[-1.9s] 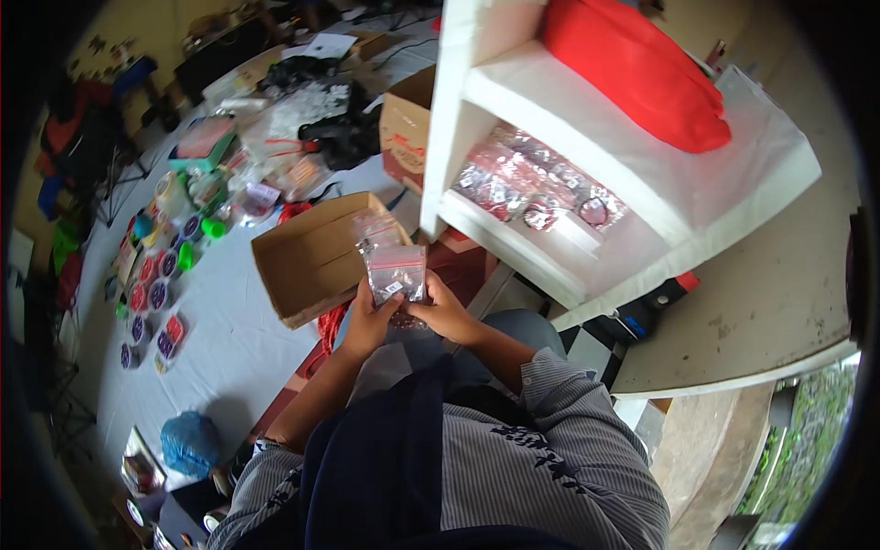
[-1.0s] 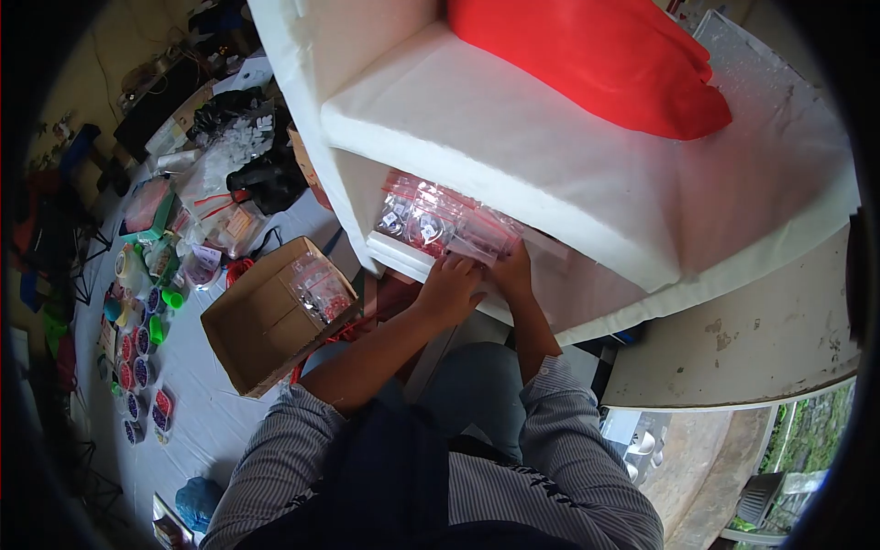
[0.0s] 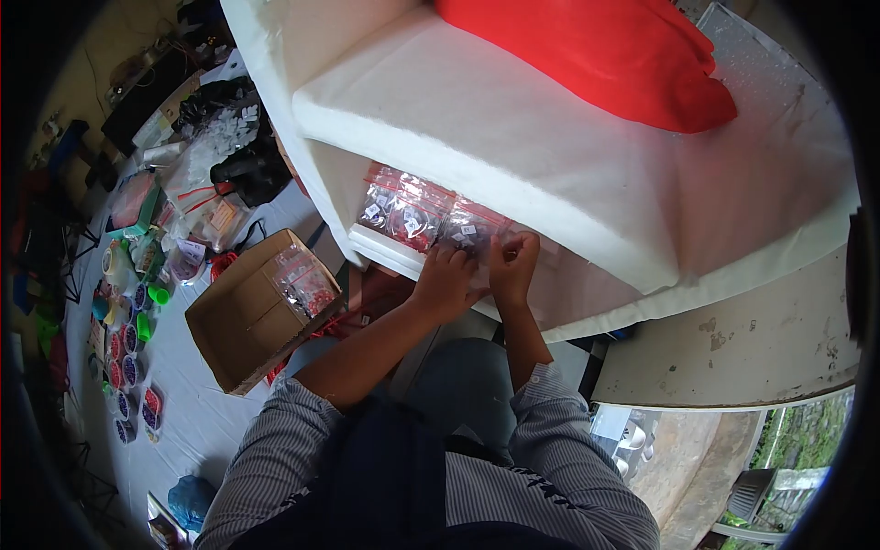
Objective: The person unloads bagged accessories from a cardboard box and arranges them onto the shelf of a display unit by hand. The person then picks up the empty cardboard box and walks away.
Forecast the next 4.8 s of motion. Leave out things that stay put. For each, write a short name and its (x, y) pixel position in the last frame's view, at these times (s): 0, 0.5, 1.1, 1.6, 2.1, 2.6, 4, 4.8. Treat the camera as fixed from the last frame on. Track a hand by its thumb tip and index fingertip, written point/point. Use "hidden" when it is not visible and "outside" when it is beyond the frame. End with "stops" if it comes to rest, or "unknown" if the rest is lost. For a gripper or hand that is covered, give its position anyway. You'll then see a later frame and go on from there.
left hand: (482, 290)/(473, 260) (475, 292)/(468, 267) (477, 288)/(469, 263) (477, 285)/(466, 265) (477, 283)/(470, 262) (475, 285)/(467, 265) (437, 312)/(436, 288) (285, 279)/(269, 262)
right hand: (493, 240)/(507, 239) (493, 271)/(487, 263) (488, 253)/(490, 252) (493, 250)/(496, 248) (486, 261)/(492, 257) (487, 257)/(489, 249) (459, 281)/(471, 288) (417, 346)/(426, 342)

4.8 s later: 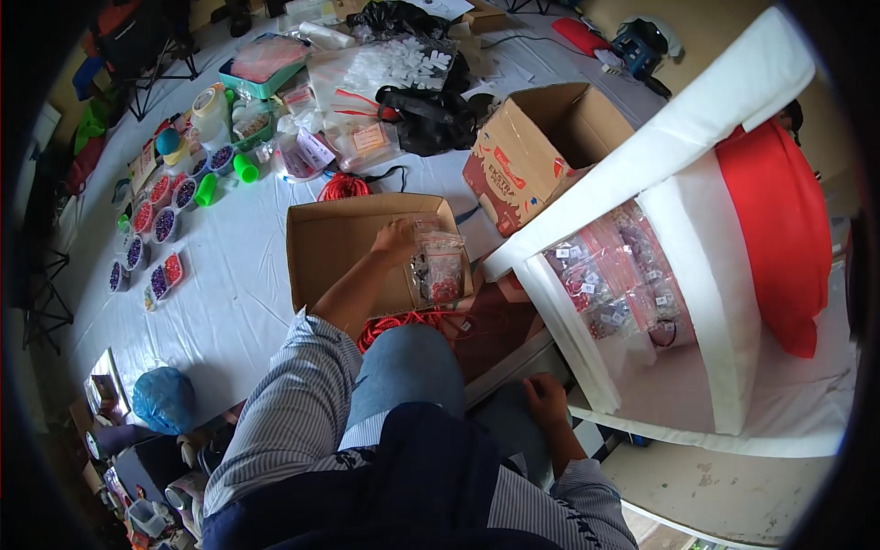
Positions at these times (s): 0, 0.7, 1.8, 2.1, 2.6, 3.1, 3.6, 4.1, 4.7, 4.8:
bunch of clear zip bags with dark bracelets: (435, 250) (440, 250) (447, 268) (436, 254) (444, 405) (403, 440) (403, 434) (396, 415) stops
left hand: (418, 247)/(405, 219) (432, 250)/(426, 235) (440, 279)/(431, 261) (433, 262)/(428, 257) (436, 400)/(425, 347) (408, 439)/(371, 386) (401, 420)/(395, 395) (391, 395)/(393, 384) (358, 384)/(376, 375) (366, 384)/(385, 373)
right hand: (525, 383)/(532, 382) (523, 380)/(530, 380) (527, 384)/(534, 384) (531, 386)/(537, 386) (452, 404)/(462, 371) (412, 414)/(414, 391) (413, 427)/(413, 395) (423, 420)/(414, 395) (441, 395)/(437, 389) (441, 395)/(437, 387)

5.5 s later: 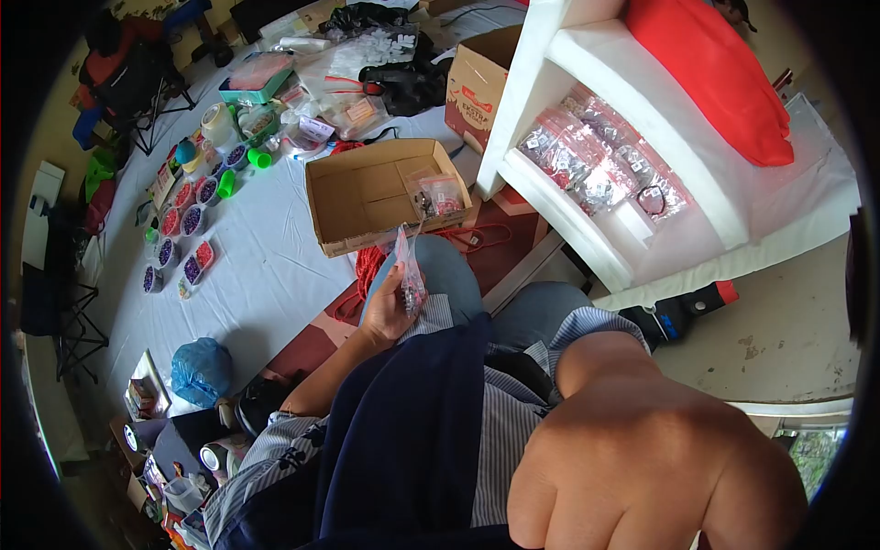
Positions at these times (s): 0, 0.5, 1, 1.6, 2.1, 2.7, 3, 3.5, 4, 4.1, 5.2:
bunch of clear zip bags with dark bracelets: (408, 272) (412, 269) (406, 254) (440, 255) (595, 202) (604, 189) stops
left hand: (400, 265)/(411, 260) (398, 262)/(416, 265) (400, 259)/(401, 245) (440, 260)/(444, 241) (582, 178)/(571, 184) (586, 220)/(590, 205) (590, 221)/(593, 200) (596, 229)/(589, 211) (589, 225)/(590, 210) (588, 223)/(592, 210) (396, 225)/(394, 219)
right hand: (680, 540)/outside outside (598, 336)/(536, 328) (452, 267)/(454, 235) (589, 212)/(592, 207) (597, 203)/(606, 203) (604, 204)/(615, 200) (610, 206)/(619, 203) (603, 208)/(622, 209) (602, 210)/(622, 209) (439, 200)/(441, 185)

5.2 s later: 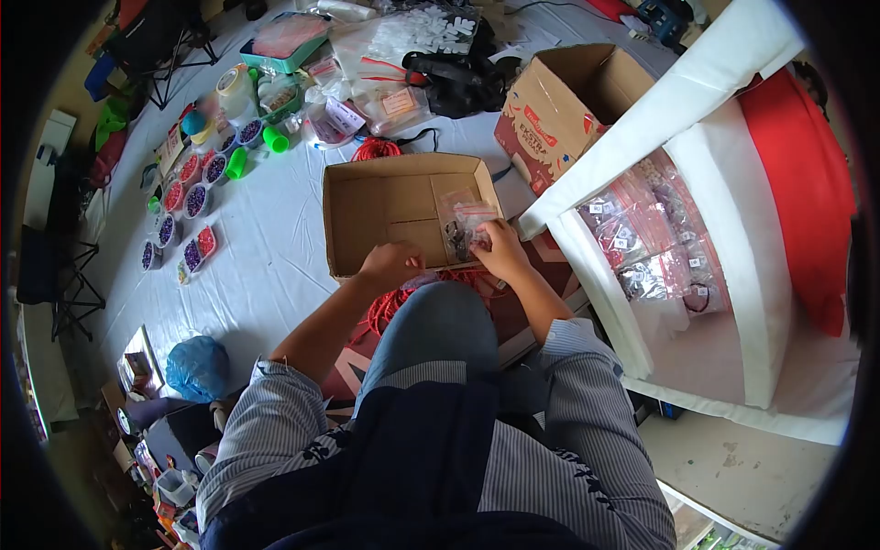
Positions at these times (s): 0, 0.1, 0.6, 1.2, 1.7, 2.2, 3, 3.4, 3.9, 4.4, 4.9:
bunch of clear zip bags with beaded bracelets: (469, 228) (467, 228) (470, 230) (463, 224) (467, 223) (474, 231) (434, 233) (450, 301) (445, 316) (572, 296) (656, 273)
left hand: (421, 272)/(420, 261) (422, 269)/(421, 261) (450, 193)/(441, 184) (459, 220)/(453, 217) (463, 236)/(454, 206) (472, 224)/(463, 225) (434, 240)/(439, 237) (446, 332)/(445, 299) (447, 338)/(438, 300) (569, 313)/(577, 282) (627, 324)/(638, 306)
right hand: (475, 248)/(481, 231) (478, 237)/(483, 219) (479, 225)/(478, 211) (482, 228)/(472, 197) (495, 244)/(489, 230) (492, 242)/(479, 226) (472, 256)/(483, 217) (450, 330)/(462, 290) (449, 344)/(458, 307) (564, 327)/(587, 290) (640, 289)/(657, 277)

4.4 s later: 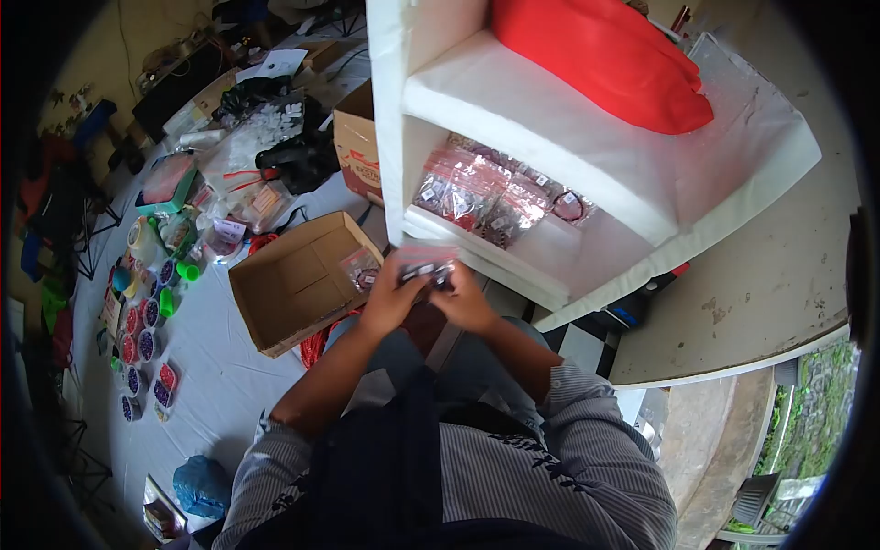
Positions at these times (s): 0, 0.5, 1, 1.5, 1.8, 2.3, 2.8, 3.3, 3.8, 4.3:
bunch of clear zip bags with beaded bracelets: (426, 267) (509, 210) stops
clear zip bags with red bracelets: (363, 271) (363, 271) (363, 271) (363, 271) (363, 271) (363, 271) (363, 271) (361, 273) (370, 264) (345, 333)
left hand: (422, 278)/(417, 253) (500, 263)/(500, 244) (501, 264)/(500, 244) (503, 267)/(503, 245) (499, 271)/(502, 243) (497, 274)/(502, 243) (382, 294)/(375, 271) (352, 267)/(354, 271) (368, 266)/(361, 268) (344, 339)/(339, 320)
right hand: (427, 292)/(428, 253) (503, 232)/(514, 214) (509, 236)/(518, 224) (535, 227)/(551, 229) (526, 208)/(528, 212) (528, 214)/(528, 212) (467, 278)/(494, 240) (369, 284)/(367, 261) (370, 285)/(372, 255) (356, 351)/(352, 309)

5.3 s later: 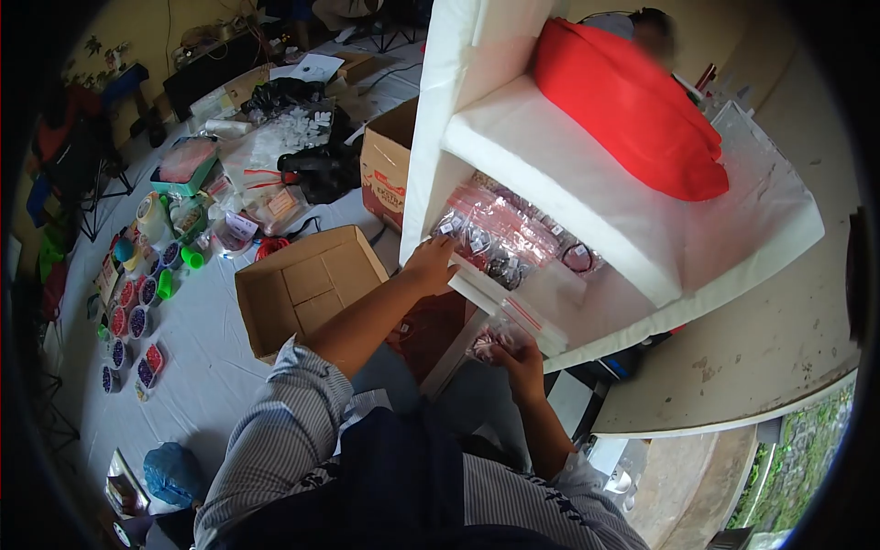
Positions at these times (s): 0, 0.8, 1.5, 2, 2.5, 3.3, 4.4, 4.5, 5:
clear zip bags with red bracelets: (503, 331) (500, 243) (456, 222) (454, 223) (449, 219) (467, 225) stops
left hand: (459, 264)/(456, 241) (462, 265)/(457, 242) (442, 273)/(445, 247) (449, 266)/(446, 245) (452, 266)/(449, 243) (457, 255)/(455, 224) (431, 286)/(431, 273) (402, 302)/(402, 293) (301, 338)/(304, 338)
right hand: (496, 350)/(505, 330) (494, 256)/(505, 241) (453, 226)/(469, 214) (452, 238)/(463, 221) (454, 227)/(457, 212) (484, 232)/(485, 215) (519, 281)/(561, 265) (523, 270)/(570, 264) (530, 247)/(561, 227)

